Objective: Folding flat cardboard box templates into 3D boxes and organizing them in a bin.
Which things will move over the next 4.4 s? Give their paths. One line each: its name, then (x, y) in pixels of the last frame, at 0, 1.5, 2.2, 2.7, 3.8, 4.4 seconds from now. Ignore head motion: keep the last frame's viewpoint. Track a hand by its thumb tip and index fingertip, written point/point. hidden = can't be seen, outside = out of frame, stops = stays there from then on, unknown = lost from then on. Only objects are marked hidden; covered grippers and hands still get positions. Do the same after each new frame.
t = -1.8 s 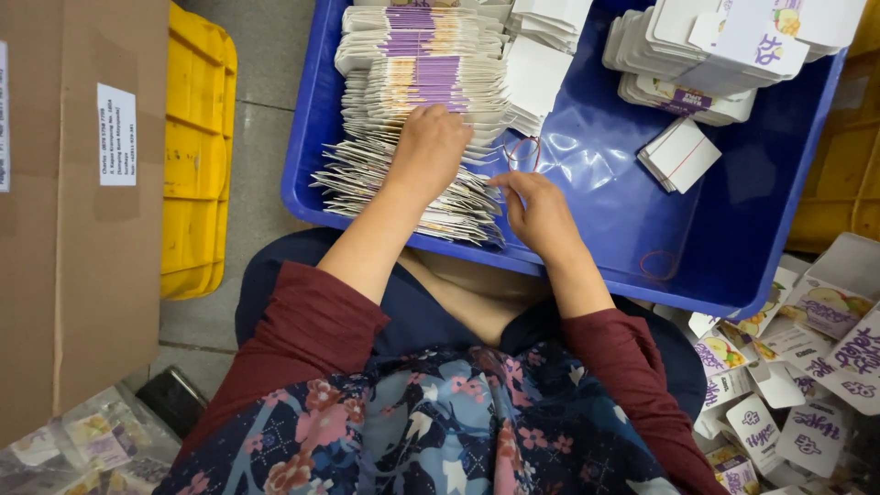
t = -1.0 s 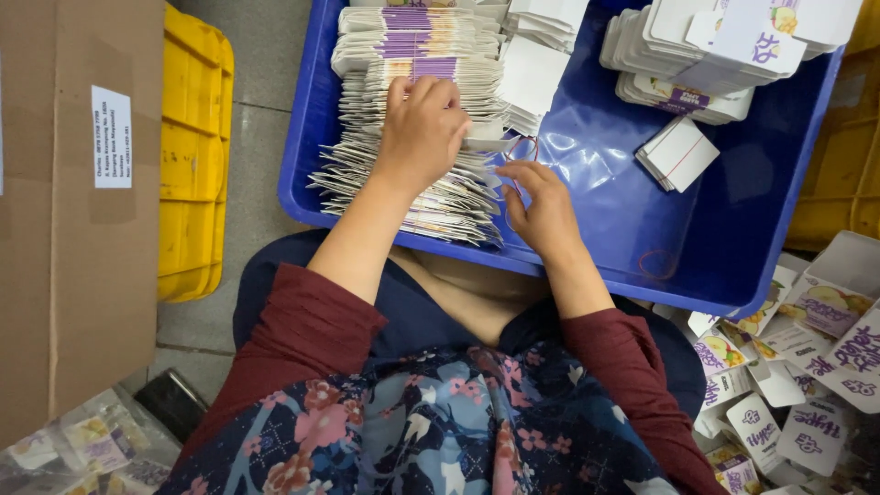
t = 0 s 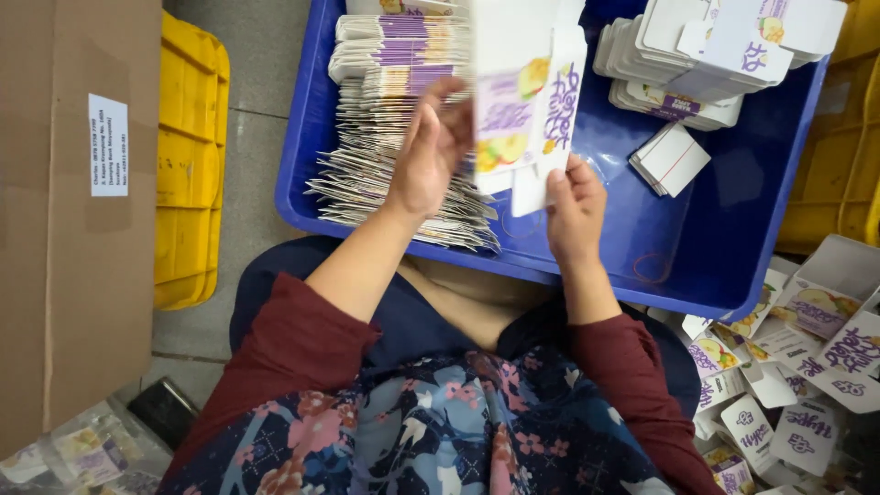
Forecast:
white and purple juice carton: (525, 110) (528, 172) (548, 171) (536, 202) (529, 228) (525, 228)
left hand: (436, 120)/(465, 89) (531, 201)/(524, 135) (545, 221)/(529, 111) (533, 222)/(538, 160) (533, 234)/(546, 145) (526, 235)/(549, 161)
right hand: (553, 177)/(549, 156) (532, 207)/(556, 136) (568, 194)/(627, 130) (550, 214)/(569, 184) (580, 219)/(593, 194) (565, 222)/(577, 194)

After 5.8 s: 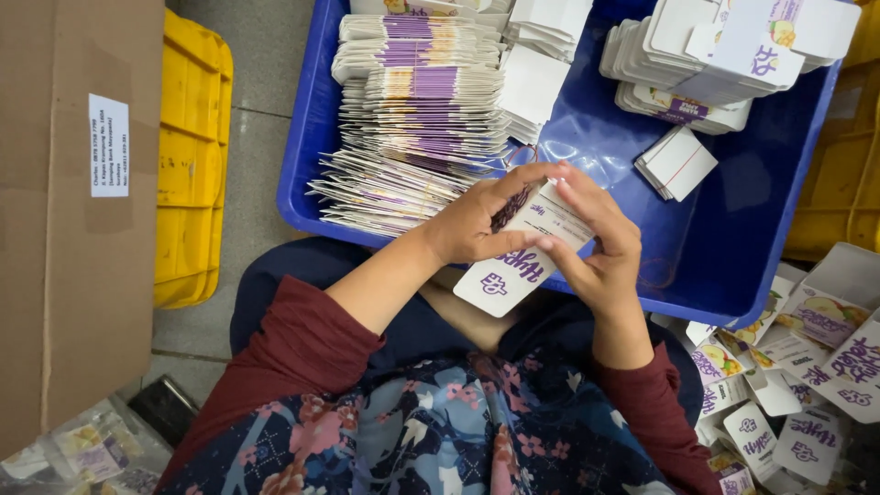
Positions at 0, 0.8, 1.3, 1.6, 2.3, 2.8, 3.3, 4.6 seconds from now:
white and purple juice carton: (529, 237) (517, 216) (532, 127) (438, 84) (446, 90) (450, 89) (503, 167) (512, 168)
white cardboard insert: (531, 83) (531, 83) (531, 83) (531, 83) (536, 84) (543, 85) (571, 188) (571, 181)
left hand: (538, 242)/(564, 170) (514, 170)/(522, 146) (522, 187)/(509, 136) (441, 97)/(427, 69) (452, 106)/(438, 82) (457, 112)/(443, 84) (466, 155)/(498, 152) (476, 169)/(508, 156)
right hand: (536, 239)/(558, 187) (552, 223)/(553, 183) (560, 217)/(572, 158) (558, 111)/(578, 109) (561, 96)/(564, 104) (578, 98)/(582, 100) (583, 201)/(601, 177) (562, 197)/(579, 171)

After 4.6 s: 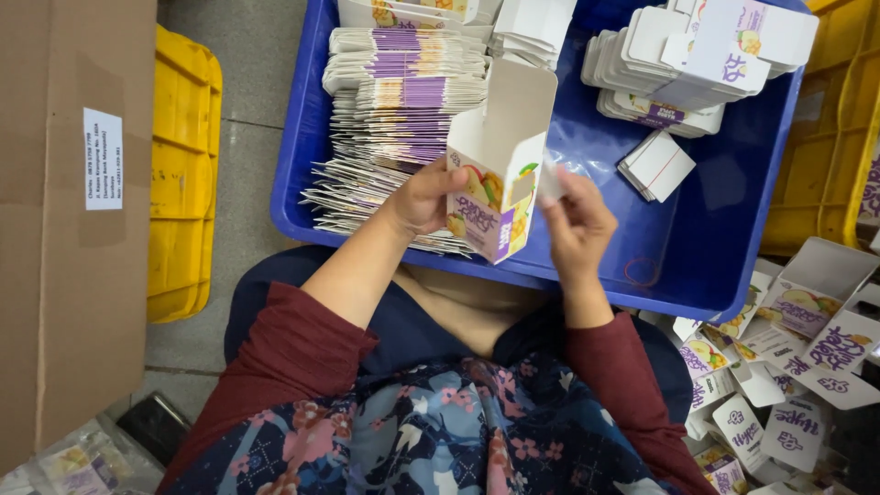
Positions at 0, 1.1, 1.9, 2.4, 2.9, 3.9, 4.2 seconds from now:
white and purple juice carton: (496, 172) (513, 163) (510, 184) (496, 189) (504, 200) (526, 208) (508, 179)
left hand: (462, 173)/(492, 159) (504, 181)/(493, 175) (499, 165)/(499, 151) (497, 170)/(479, 163) (501, 176)/(488, 176) (516, 196)/(511, 191) (514, 193)/(489, 132)
right hand: (546, 199)/(561, 173) (565, 210)/(567, 175) (528, 223)/(558, 192) (525, 244)/(546, 209) (533, 233)/(562, 211) (536, 218)/(573, 239) (609, 201)/(624, 192)

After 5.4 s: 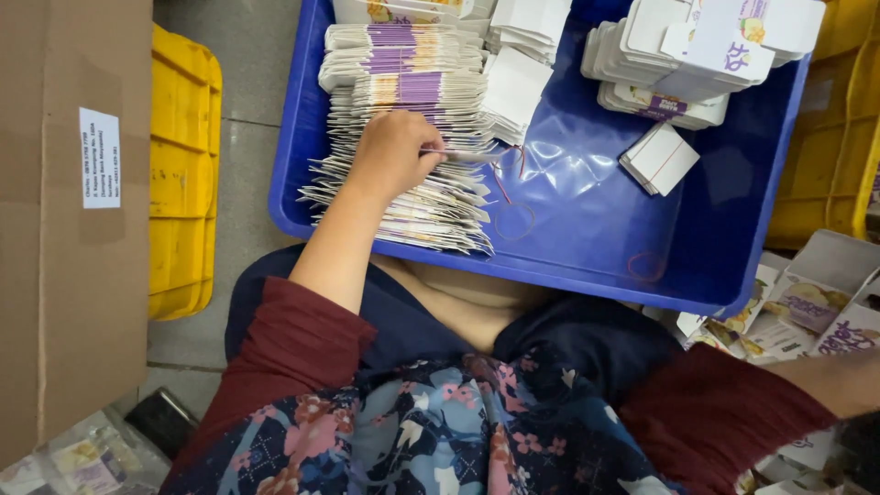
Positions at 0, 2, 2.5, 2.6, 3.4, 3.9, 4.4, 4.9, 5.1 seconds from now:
white and purple juice carton: (461, 155) (427, 80) (502, 133) (506, 136) (479, 170) (498, 165) (502, 176) (503, 199) (504, 204)
left hand: (437, 155)/(438, 151) (393, 85)/(387, 62) (469, 145)/(465, 127) (479, 155)/(468, 123) (458, 171)/(523, 131) (497, 147)/(476, 139) (491, 158)/(476, 93) (502, 185)/(517, 148) (504, 187)/(518, 156)

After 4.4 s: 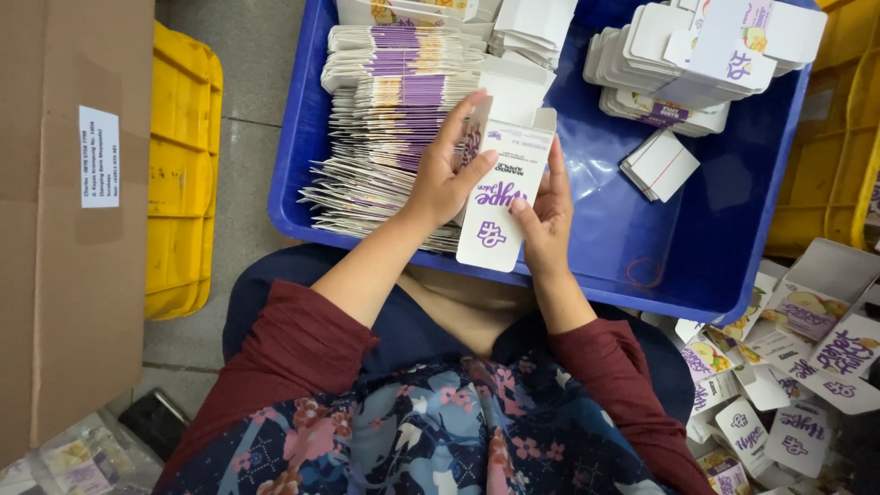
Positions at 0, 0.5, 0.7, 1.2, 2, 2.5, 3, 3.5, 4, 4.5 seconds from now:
white and purple juice carton: (505, 176) (506, 199) (506, 204) (503, 208) (501, 232) (499, 230) (498, 231) (501, 230) (503, 231) (507, 236)
left hand: (494, 158)/(480, 92) (505, 185)/(521, 148) (507, 187)/(522, 156) (508, 212)/(510, 171) (516, 234)/(527, 177) (514, 236)/(518, 153) (512, 231)/(515, 157) (515, 227)/(520, 159) (519, 230)/(531, 170) (514, 226)/(538, 165)
right hand: (515, 203)/(558, 141) (525, 205)/(545, 166) (521, 206)/(545, 179) (524, 230)/(552, 174) (558, 211)/(555, 190) (546, 211)/(554, 193) (543, 214)/(550, 197) (542, 212)/(551, 195) (557, 209)/(549, 193) (578, 221)/(562, 198)

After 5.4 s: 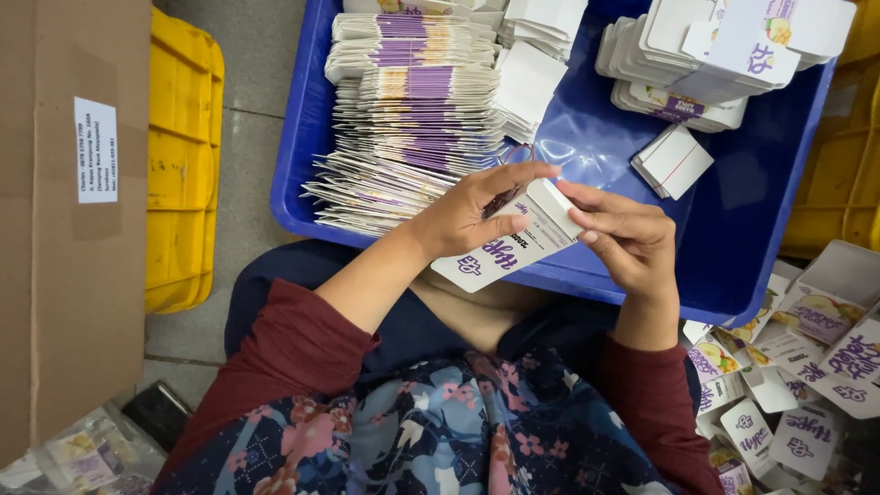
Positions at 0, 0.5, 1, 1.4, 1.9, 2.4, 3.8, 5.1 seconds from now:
white and purple juice carton: (512, 234) (511, 238) (511, 238) (504, 234) (509, 223) (478, 88) (512, 131) (515, 119)
white cardboard insert: (529, 80) (529, 80) (529, 80) (529, 80) (529, 80) (529, 80) hidden (603, 164)
left hand: (525, 223)/(554, 171) (535, 231)/(567, 178) (530, 228)/(560, 177) (525, 219)/(548, 172) (503, 168)/(519, 152) (486, 136)/(470, 105) (486, 174)/(509, 144) (494, 170)/(482, 92)
right hand: (576, 233)/(571, 215) (561, 228)/(563, 202) (562, 236)/(550, 197) (538, 231)/(532, 196) (543, 208)/(536, 190) (573, 157)/(593, 121) (526, 193)/(539, 173) (580, 186)/(609, 158)

